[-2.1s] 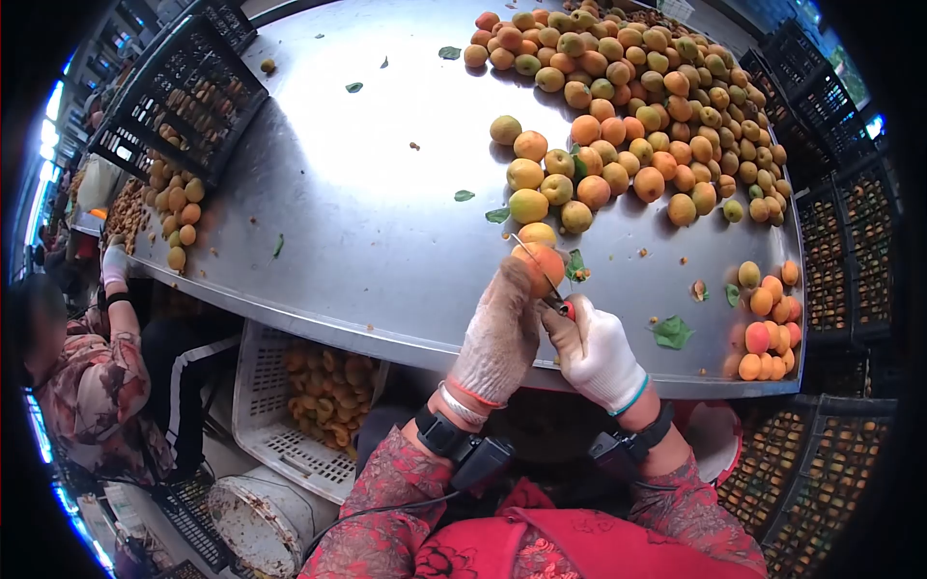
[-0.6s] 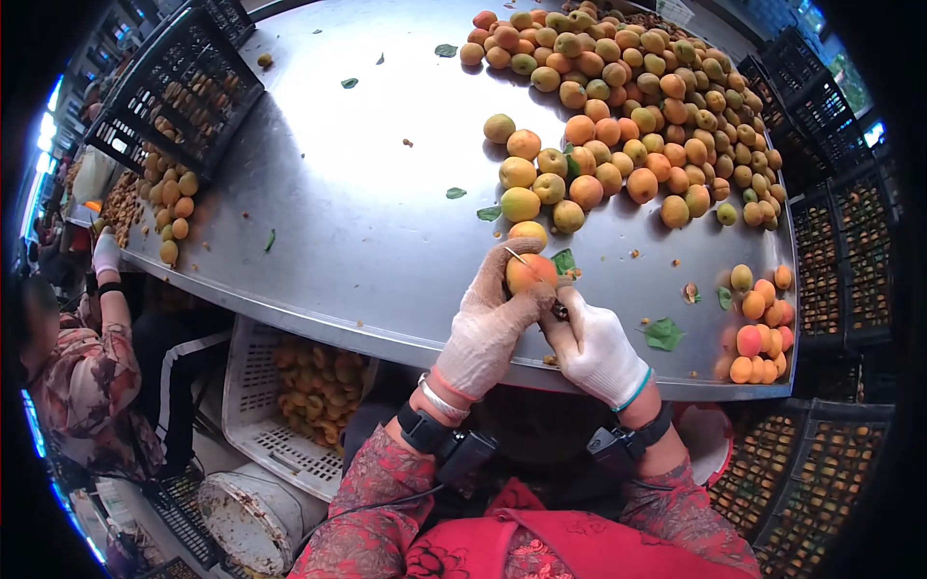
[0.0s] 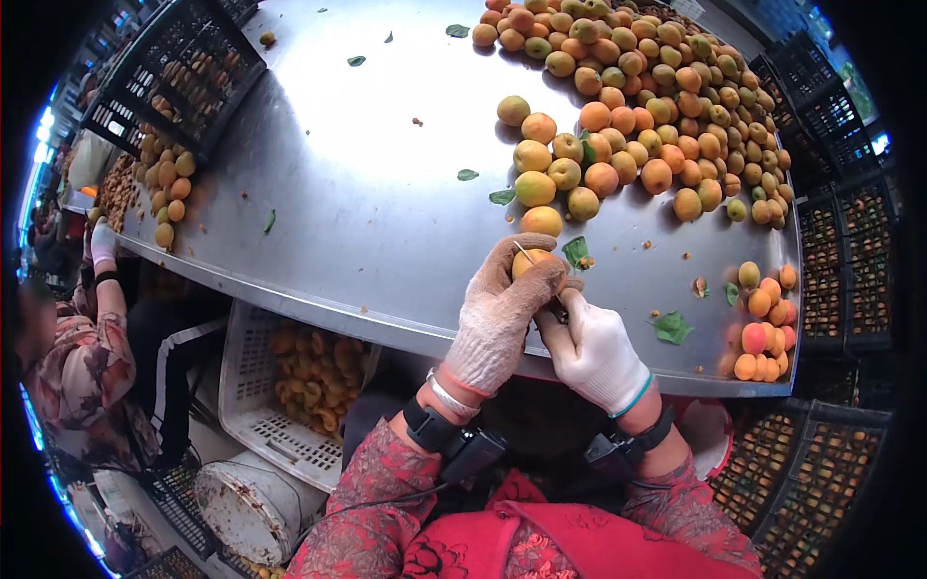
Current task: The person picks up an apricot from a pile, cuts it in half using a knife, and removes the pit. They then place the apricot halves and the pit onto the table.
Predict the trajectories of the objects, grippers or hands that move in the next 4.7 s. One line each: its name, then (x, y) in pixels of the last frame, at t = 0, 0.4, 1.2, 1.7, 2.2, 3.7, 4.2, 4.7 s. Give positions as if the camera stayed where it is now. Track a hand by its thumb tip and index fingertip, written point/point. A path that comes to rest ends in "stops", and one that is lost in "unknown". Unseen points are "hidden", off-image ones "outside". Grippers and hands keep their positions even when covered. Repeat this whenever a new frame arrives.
curved knife with red handle: (550, 289) (551, 292) (646, 295) (638, 292) (598, 302) (635, 293) (667, 265) (672, 271)
orange-red apricot: (535, 271) (539, 274) (569, 269) hidden hidden (564, 296) (594, 291) (599, 297)
left hand: (548, 264)/(548, 244) (556, 271)/(556, 245) (575, 268)/(578, 239) (598, 322)/(597, 292) (582, 335)/(580, 310) (524, 258)/(552, 270) (565, 276)/(588, 262) (581, 285)/(585, 296)
right hand: (541, 320)/(556, 307) (546, 337)/(533, 324) (612, 291)/(629, 278) (619, 285)/(641, 277) (586, 299)/(607, 294) (603, 285)/(608, 284) (641, 252)/(636, 246) (643, 258)/(643, 247)

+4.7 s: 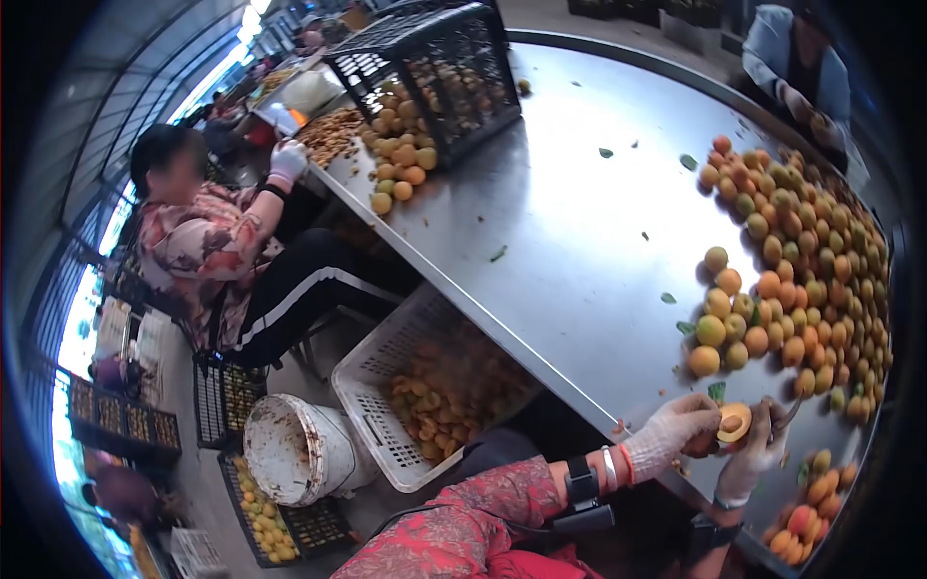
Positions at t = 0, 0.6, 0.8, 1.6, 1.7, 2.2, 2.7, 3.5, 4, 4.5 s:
curved knife with red handle: (775, 428) (759, 426) (758, 422) (753, 425) (754, 421) (761, 430) (755, 420) (746, 436) (733, 439) (781, 434)
left hand: (720, 413)/(716, 423) (726, 438)/(728, 412) (723, 417)/(725, 408) (715, 425)/(723, 419) (717, 422)/(725, 417) (720, 440)/(725, 417) (710, 447)/(719, 420) (705, 450)/(720, 424) (703, 445)/(714, 421) (717, 422)/(728, 398)
right hand: (761, 412)/(765, 404) (743, 414)/(749, 402) (746, 414)/(744, 401) (740, 420)/(731, 415) (740, 418)/(729, 414) (751, 417)/(742, 415) (745, 412)/(728, 413) (728, 423)/(723, 419) (711, 427)/(716, 413) (769, 413)/(775, 402)

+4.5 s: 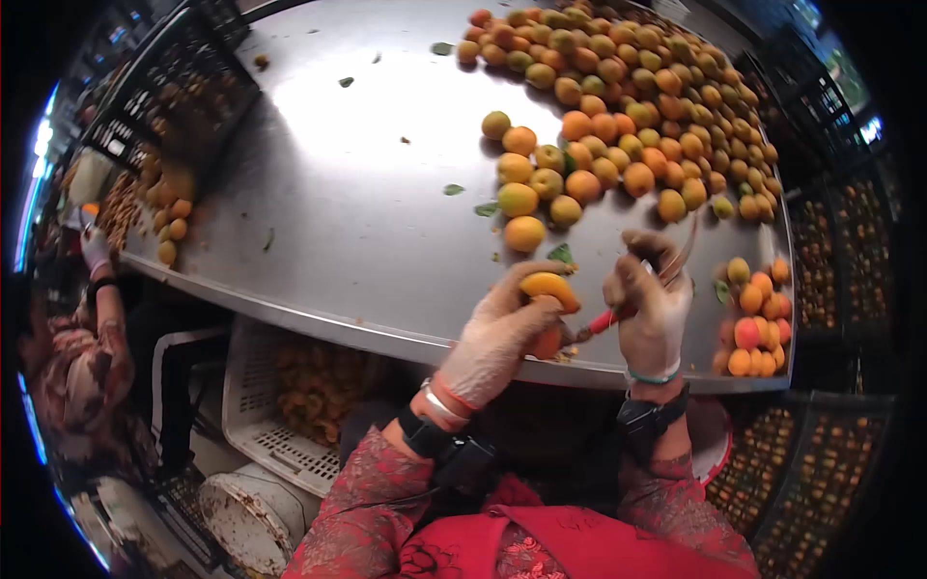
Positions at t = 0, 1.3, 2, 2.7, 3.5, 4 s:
curved knife with red handle: (659, 278) (698, 302) (684, 284) (644, 292) (618, 282) (623, 280)
orange-red apricot: (547, 304) (565, 322) (565, 328) (565, 338) (565, 332) (540, 378)
left hand: (555, 301)/(562, 266) (566, 302)/(577, 286) (585, 345)/(580, 295) (585, 349)/(586, 308) (530, 270)/(586, 293) (542, 321)/(556, 308)
right hand: (626, 261)/(629, 245) (691, 274)/(665, 256) (686, 245)/(656, 247) (660, 249)/(636, 254) (591, 291)/(592, 262) (589, 280)/(595, 274)

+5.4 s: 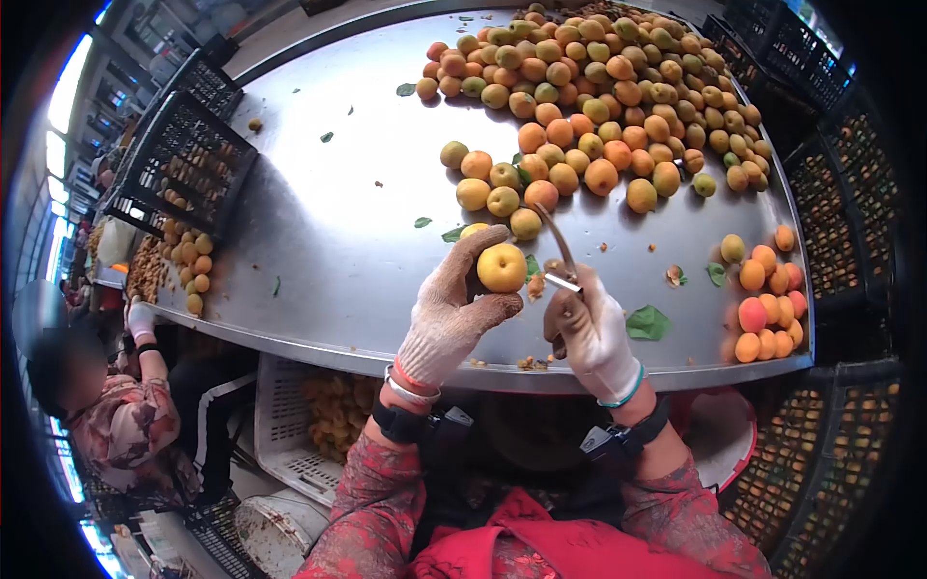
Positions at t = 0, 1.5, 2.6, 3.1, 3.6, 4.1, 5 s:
curved knife with red handle: (566, 275) (517, 306) (494, 315) (480, 309) (482, 308) (482, 301) (488, 298)
yellow apricot: (501, 268) (482, 297) (455, 287) (451, 286) (457, 283) (462, 285) (465, 281)
left hand: (522, 307)/(507, 237) (489, 326)/(479, 273) (467, 315)/(443, 260) (427, 283)/(460, 261) (410, 274)/(469, 261) (454, 284)/(465, 259) (432, 268)/(460, 246)
right hand: (560, 291)/(548, 268) (520, 303)/(508, 344) (480, 342)/(497, 333) (467, 330)/(485, 321) (469, 327)/(491, 322) stops

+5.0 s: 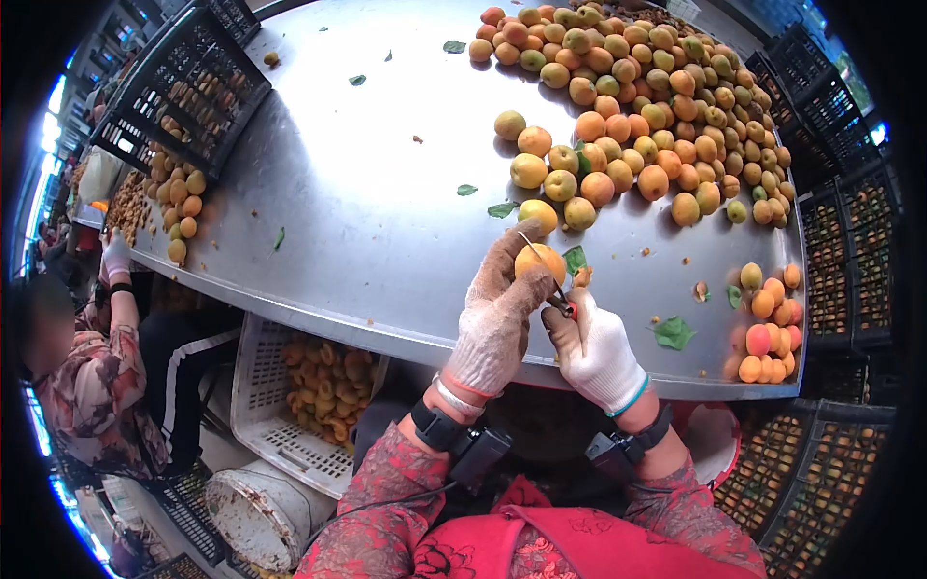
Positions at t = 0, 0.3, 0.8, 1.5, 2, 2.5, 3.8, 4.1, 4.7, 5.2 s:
curved knife with red handle: (558, 289) (551, 292) (548, 299) (556, 291) (535, 290) (546, 294) (550, 294) (557, 293) (562, 305) (545, 299)
yellow apricot: (540, 268) (532, 265) (526, 271) (523, 269) (517, 273) (523, 271) (531, 286) (523, 284) (517, 278) (514, 271)
left hand: (519, 250)/(537, 228) (498, 247)/(549, 241) (485, 248)/(547, 246) (537, 276)/(535, 242) (508, 261)/(517, 239) (487, 249)/(536, 251) (518, 281)/(523, 277) (520, 275)/(520, 273) (458, 258)/(527, 257) (467, 259)/(523, 255)
right hand: (542, 316)/(560, 316) (535, 315)/(555, 312) (531, 323)/(550, 325) (550, 304)/(547, 292) (529, 318)/(545, 311) (532, 319)/(554, 322) (531, 312)/(553, 310) (537, 308)/(545, 314) (563, 322)/(547, 335) (530, 325)/(546, 319)

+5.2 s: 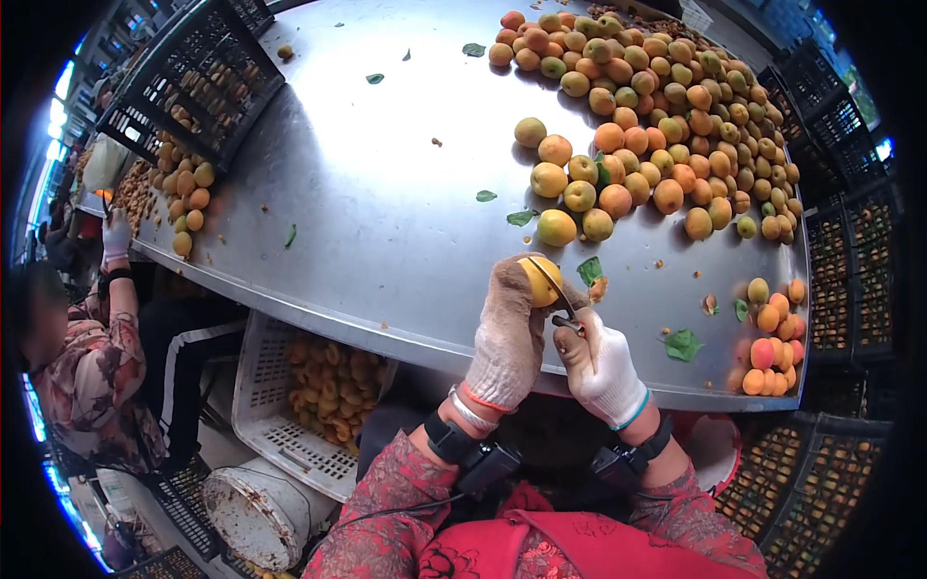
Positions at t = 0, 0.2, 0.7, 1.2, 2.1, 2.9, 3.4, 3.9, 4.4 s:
curved knife with red handle: (566, 310) (577, 313) (673, 281) (645, 311) (577, 318) (583, 323) (589, 346) (590, 306) (656, 284)
yellow apricot: (537, 281) (534, 279) (583, 307) hidden hidden hidden hidden hidden (597, 301)
left hand: (493, 268)/(545, 265) (520, 268)/(533, 254) (589, 326)/(587, 277) (615, 324)/(615, 304) (573, 316)/(581, 306) (557, 312)/(584, 301) (577, 335)/(584, 315) (536, 304)/(554, 305) (554, 276)/(592, 289)
right hand: (551, 335)/(566, 330) (564, 334)/(576, 328) (639, 286)/(640, 279) (622, 301)/(640, 304) (572, 316)/(593, 312) (578, 323)/(600, 318) (584, 331)/(606, 323) (570, 303)/(578, 302) (628, 282)/(628, 266)

